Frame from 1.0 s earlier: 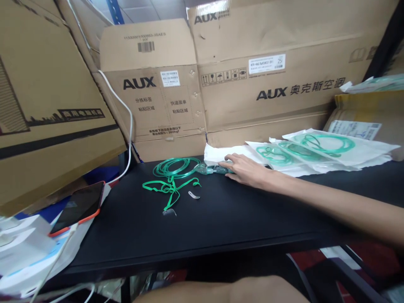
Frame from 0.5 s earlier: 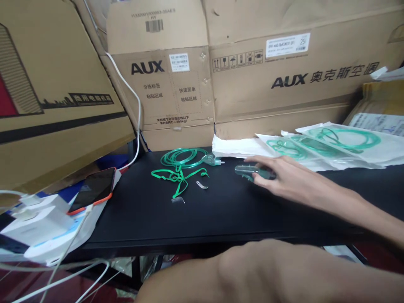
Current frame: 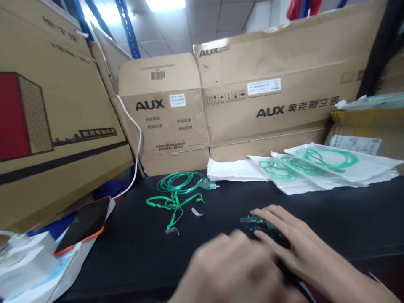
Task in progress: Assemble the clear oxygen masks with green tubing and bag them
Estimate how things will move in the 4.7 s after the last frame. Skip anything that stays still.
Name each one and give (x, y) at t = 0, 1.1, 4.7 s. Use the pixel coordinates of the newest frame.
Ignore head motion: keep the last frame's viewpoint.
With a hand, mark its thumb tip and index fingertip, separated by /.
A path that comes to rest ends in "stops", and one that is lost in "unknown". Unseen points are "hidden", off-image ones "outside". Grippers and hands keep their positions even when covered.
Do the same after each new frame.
clear green oxygen mask: (262, 229) (269, 226) (263, 253)
metal nose clip: (197, 213) (251, 218) (256, 242)
right hand: (259, 230)/(249, 213) (260, 235)/(251, 219) (259, 259)/(262, 244)

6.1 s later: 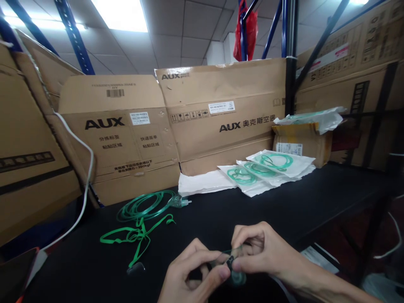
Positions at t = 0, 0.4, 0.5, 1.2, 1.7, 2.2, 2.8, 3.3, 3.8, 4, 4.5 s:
clear green oxygen mask: (235, 269) (235, 271) (235, 271) (233, 269) (229, 259) (226, 258) (228, 263) (227, 263) (225, 259) (226, 260) (227, 265)
metal nose clip: (230, 262) (231, 263) (231, 264) (229, 258) (227, 245) (222, 238) (221, 241) (220, 240) (222, 242) stops
right hand: (234, 281)/(235, 262) (233, 276)/(237, 265) (233, 278)/(237, 267) (233, 281)/(234, 262) (232, 275)/(237, 261) (230, 272)/(235, 281) (229, 271)/(241, 288) (228, 274)/(237, 287) (228, 276)/(233, 274) (229, 285)/(234, 278) (227, 286)/(238, 289)

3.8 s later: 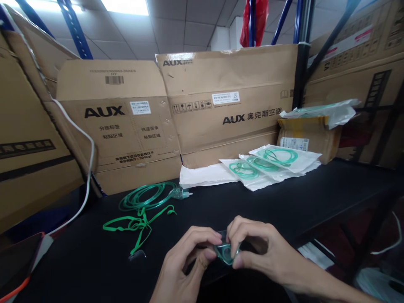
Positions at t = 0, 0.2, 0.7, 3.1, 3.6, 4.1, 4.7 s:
clear green oxygen mask: (225, 251) (227, 252) (228, 257) (223, 254) (224, 254) (226, 259) (228, 260)
left hand: (214, 248)/(222, 248) (215, 248)/(223, 252) (212, 250)/(224, 272) unknown
right hand: (228, 268)/(233, 266) (229, 276)/(234, 270) (228, 278)/(238, 281) (231, 260)/(230, 268) (232, 259)/(233, 267) (232, 258)/(235, 268) (237, 253)/(241, 269)

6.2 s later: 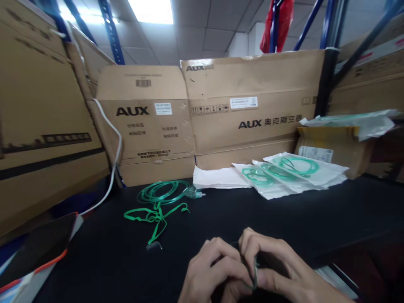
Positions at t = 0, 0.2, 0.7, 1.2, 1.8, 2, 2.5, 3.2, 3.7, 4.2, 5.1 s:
clear green oxygen mask: (250, 265) (241, 245) (239, 234) (243, 231) (243, 231) (243, 231) (244, 229) (266, 224) (267, 221) (256, 212) (252, 223)
metal nose clip: hidden hidden (233, 237) hidden hidden hidden hidden (258, 224) (259, 221) (252, 200) hidden
green elastic strap: (161, 222) (161, 222) (161, 222) (161, 221) (198, 217) (228, 218) (229, 225) (226, 224) (209, 208) (207, 212) (207, 212)
left hand: (243, 276)/(249, 287) (233, 263)/(239, 269) (194, 236)/(202, 234) (144, 227)/(164, 208) (149, 228)/(160, 214) (147, 223)/(156, 215) (159, 251)/(163, 240) (224, 248)/(233, 244) (226, 229)/(238, 219) (232, 231)/(237, 237) (229, 229)/(234, 231)
right hand: (250, 276)/(257, 283) (246, 254)/(239, 237) (245, 248)/(227, 222) (188, 216)/(183, 211) (226, 196)/(226, 202) (245, 193)/(246, 198) (245, 234)/(233, 217) (268, 233)/(252, 211) (268, 233)/(254, 206) (254, 201)/(243, 203) (253, 218)/(240, 215)

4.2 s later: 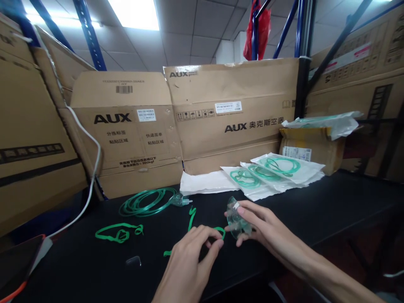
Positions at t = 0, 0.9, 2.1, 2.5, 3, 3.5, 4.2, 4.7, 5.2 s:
clear green oxygen mask: (237, 219) (232, 232) (234, 252) (233, 253) (231, 251) (231, 253) (228, 253) (227, 248) (228, 247)
green elastic strap: (191, 222) (190, 223) (190, 233) (220, 244) (217, 252) (215, 260) (215, 260) (207, 264) (194, 263)
left hand: (218, 240)/(222, 246) (213, 239)/(218, 241) (213, 253)/(223, 256) (216, 254)/(221, 239) (219, 256)/(224, 240) (216, 256)/(221, 245) (215, 256)/(220, 244) (217, 260)/(213, 233) (194, 215)/(195, 219)
right hand: (237, 207)/(227, 210) (235, 225)/(223, 223) (227, 244)/(223, 243) (228, 245)/(225, 251) (230, 252)/(223, 259) (242, 242)/(236, 248) (261, 224)/(257, 229) (234, 265)/(219, 236) (232, 268)/(219, 236)

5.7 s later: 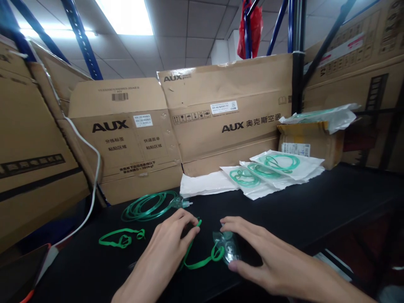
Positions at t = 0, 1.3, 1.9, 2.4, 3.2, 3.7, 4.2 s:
clear green oxygen mask: (227, 247) (229, 250) (229, 250) (229, 250) (229, 250) (227, 247) (218, 256)
green elastic strap: (194, 265) (196, 279) (206, 284) (208, 285) (216, 282) (211, 295) (218, 287)
left hand: (196, 225)/(197, 229) (197, 232)/(198, 226) (202, 234)/(204, 221) (201, 231)/(202, 227) (200, 230)/(202, 235) (202, 235)/(203, 242) (206, 242)/(210, 251)
right hand: (232, 271)/(219, 232) (203, 223)/(201, 228) (203, 221)/(205, 227) (202, 221)/(204, 228) (205, 221)/(199, 217) (217, 243)/(218, 229) (214, 226)/(217, 242)

